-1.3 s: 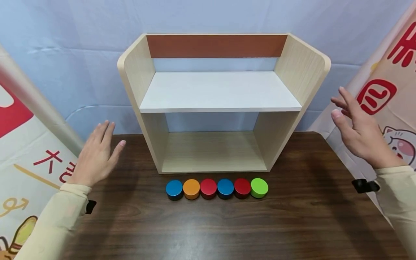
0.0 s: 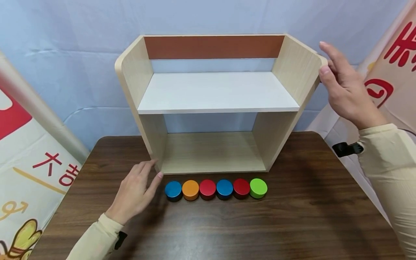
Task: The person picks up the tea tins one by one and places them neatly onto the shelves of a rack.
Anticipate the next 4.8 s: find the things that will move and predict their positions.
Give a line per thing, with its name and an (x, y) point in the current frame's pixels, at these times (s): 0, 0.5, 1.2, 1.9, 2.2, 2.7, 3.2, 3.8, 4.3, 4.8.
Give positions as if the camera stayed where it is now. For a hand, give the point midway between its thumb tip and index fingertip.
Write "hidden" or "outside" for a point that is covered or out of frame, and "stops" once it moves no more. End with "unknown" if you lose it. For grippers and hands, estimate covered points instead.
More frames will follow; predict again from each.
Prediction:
left hand: (164, 167) (173, 168) (183, 170) (180, 180) (180, 184) (179, 186) stops
right hand: (325, 58) (320, 60) (316, 62) stops

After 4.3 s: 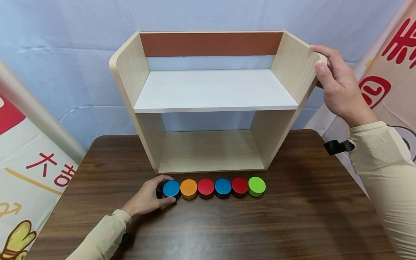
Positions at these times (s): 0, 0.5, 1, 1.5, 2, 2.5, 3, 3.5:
blue round tea tin: (172, 190) (170, 188) (170, 181) (177, 174) (192, 163) (211, 149) (230, 121) (251, 89)
left hand: (180, 190) (178, 188) (179, 180) (185, 175) (201, 166) (220, 152) (239, 122) (258, 90)

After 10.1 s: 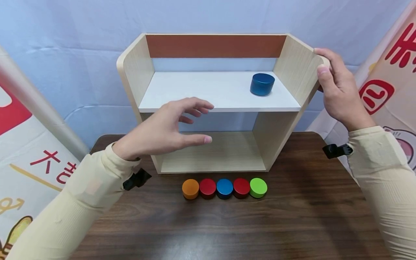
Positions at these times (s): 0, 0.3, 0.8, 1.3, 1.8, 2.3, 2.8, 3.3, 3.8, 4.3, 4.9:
left hand: (216, 125) (211, 138) (201, 155) (194, 169) (197, 182) (198, 187) stops

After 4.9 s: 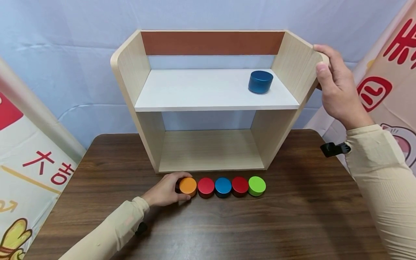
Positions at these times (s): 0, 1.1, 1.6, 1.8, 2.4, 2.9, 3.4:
orange round tea tin: (188, 187) (192, 177) (201, 165) (206, 159) (217, 138) (220, 106) (218, 82)
left hand: (197, 188) (201, 177) (211, 167) (215, 160) (226, 140) (230, 107) (229, 84)

